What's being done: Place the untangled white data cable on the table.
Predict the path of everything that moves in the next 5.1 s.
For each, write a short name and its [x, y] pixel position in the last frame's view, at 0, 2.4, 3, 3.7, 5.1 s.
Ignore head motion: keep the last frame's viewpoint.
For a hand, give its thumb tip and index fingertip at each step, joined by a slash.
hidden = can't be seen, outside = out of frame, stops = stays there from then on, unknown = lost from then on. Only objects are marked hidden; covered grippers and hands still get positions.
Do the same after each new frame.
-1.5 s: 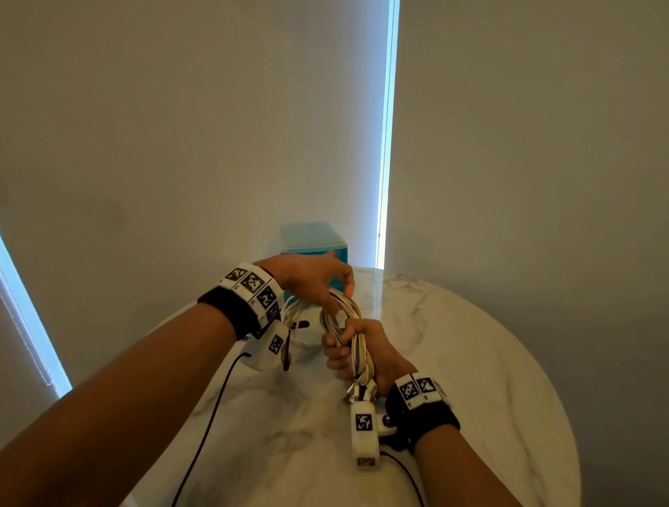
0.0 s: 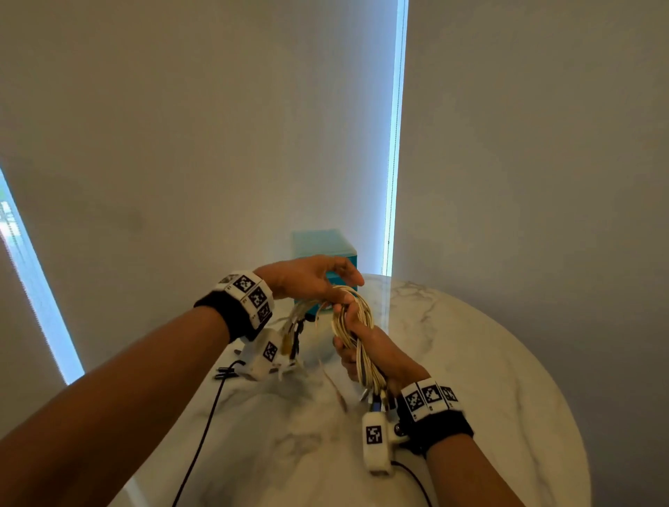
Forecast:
bundle of white and dark data cables: [358, 335] [379, 325] [399, 326] [393, 319] [401, 319]
left hand: [353, 297]/[359, 284] [389, 283]/[410, 277] [407, 302]/[403, 261] [364, 333]/[361, 330] [379, 314]/[354, 319]

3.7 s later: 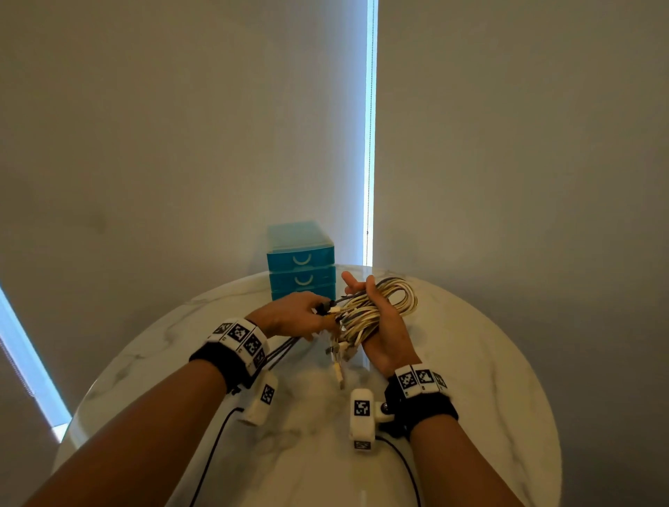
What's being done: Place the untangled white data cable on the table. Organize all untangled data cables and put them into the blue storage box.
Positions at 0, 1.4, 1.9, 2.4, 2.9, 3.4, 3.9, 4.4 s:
bundle of white and dark data cables: [370, 309] [378, 309] [383, 314] [381, 316] [372, 313] [353, 318] [366, 317] [367, 317]
left hand: [342, 325]/[339, 322] [355, 305]/[331, 311] [358, 307]/[358, 285] [347, 323]/[318, 314] [341, 280]/[312, 291] [349, 262]/[332, 293] [344, 285]/[350, 283] [362, 285]/[371, 271]
right hand: [371, 282]/[347, 280] [367, 281]/[360, 302] [364, 292]/[362, 308] [367, 293]/[358, 307] [364, 276]/[364, 311] [334, 322]/[340, 322] [341, 297]/[342, 303] [344, 308]/[347, 309]

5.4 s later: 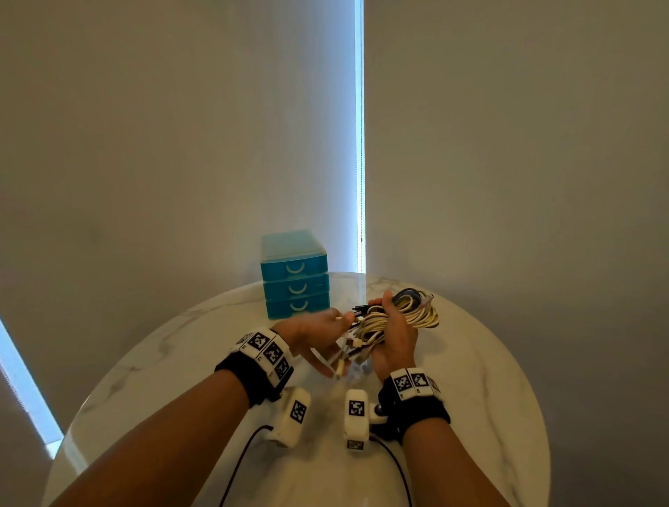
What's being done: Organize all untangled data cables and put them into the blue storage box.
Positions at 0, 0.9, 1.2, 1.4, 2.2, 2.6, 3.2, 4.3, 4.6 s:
bundle of white and dark data cables: [389, 319] [382, 317] [380, 320] [372, 321] [362, 329] [337, 325] [329, 313] [349, 317] [356, 322]
blue plastic top drawer: [295, 268] [295, 268] [295, 268] [295, 268] [295, 268] [299, 255] [319, 253] [269, 273] [200, 270]
blue storage box with drawers: [295, 277] [295, 277] [295, 277] [295, 277] [295, 277] [295, 277] [311, 249] [265, 240] [202, 237]
left hand: [355, 315]/[346, 326] [347, 312]/[359, 302] [358, 333]/[361, 299] [358, 304]/[355, 287] [312, 274]/[307, 270] [292, 294]/[296, 265] [305, 280]/[293, 276] [279, 307]/[278, 261] [267, 295]/[257, 256]
right hand: [383, 296]/[376, 302] [369, 290]/[361, 301] [380, 290]/[365, 297] [376, 289]/[356, 297] [342, 318]/[345, 324] [322, 314]/[317, 306] [316, 299]/[312, 300] [331, 305]/[318, 305] [338, 314]/[329, 313]

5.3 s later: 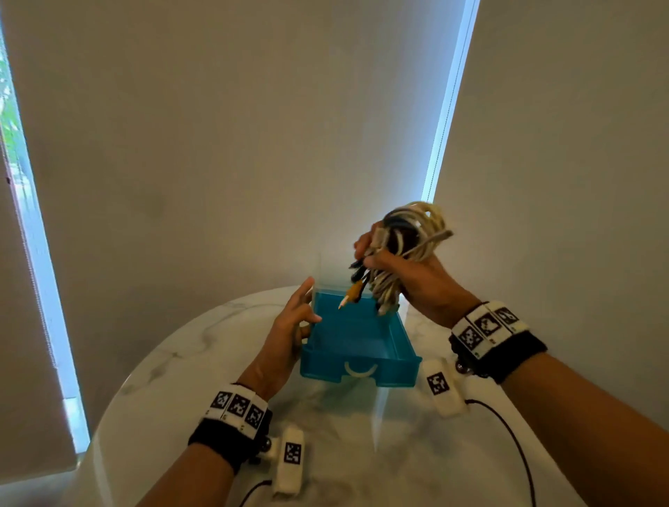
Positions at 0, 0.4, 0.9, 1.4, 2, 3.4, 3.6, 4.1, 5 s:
bundle of white and dark data cables: [402, 249] [364, 289] [358, 322] [351, 317] [351, 327] [356, 318] [363, 319] [360, 317] [367, 305]
blue plastic top drawer: [358, 343] [346, 347] [354, 354] [360, 352] [372, 357] [395, 354] [396, 351] [385, 347] [399, 335]
blue storage box with drawers: [347, 280] [330, 275] [342, 275] [342, 273] [355, 281] [374, 278] stops
left hand: [321, 318]/[319, 280] [323, 319]/[319, 283] [322, 318]/[319, 282] [318, 290]/[322, 285] [346, 308]/[314, 288] [348, 298]/[322, 296] [360, 290]/[327, 297] [351, 297]/[328, 298] [360, 274]/[355, 262]
right hand: [372, 257]/[368, 243] [343, 317]/[331, 290] [350, 332]/[334, 306] [359, 337]/[333, 294] [357, 326]/[365, 319] [373, 373]/[358, 307] [376, 363]/[379, 320] [368, 350]/[372, 318] [382, 337]/[369, 306]

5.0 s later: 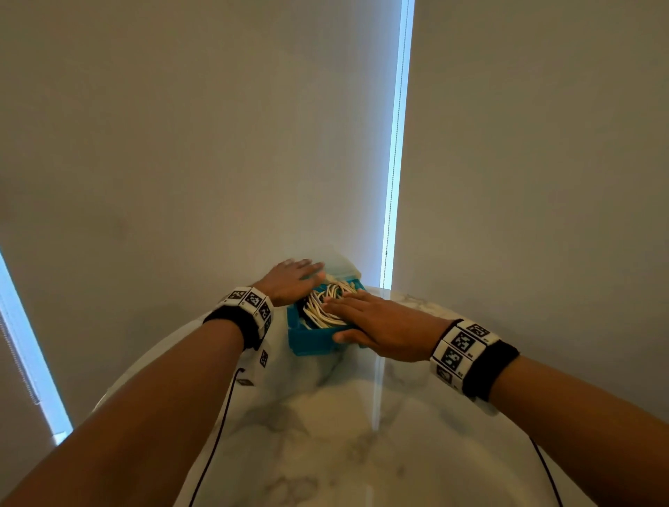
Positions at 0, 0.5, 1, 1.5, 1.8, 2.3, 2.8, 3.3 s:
bundle of white and dark data cables: [325, 302] [319, 296] [324, 288] [319, 286] [317, 285] [320, 285] hidden hidden
blue plastic top drawer: [322, 330] [317, 313] [316, 304] [320, 299] [318, 295] [322, 296] [328, 294] [326, 291]
blue storage box with drawers: [326, 274] [318, 301] [317, 306] [319, 304] [319, 304] [321, 304] [322, 302] [322, 297]
left hand: [321, 272]/[318, 261] [319, 282]/[319, 265] [317, 283]/[319, 265] [325, 307]/[321, 264] [324, 302]/[321, 264] [323, 303]/[321, 266] [323, 301]/[321, 269] [317, 293]/[320, 266]
right hand: [339, 331]/[327, 303] [330, 315]/[323, 289] [326, 302]/[335, 292] [335, 293]/[334, 286] [339, 296]/[335, 287] [350, 294]/[332, 284] [364, 281]/[358, 284] [328, 355]/[332, 364]

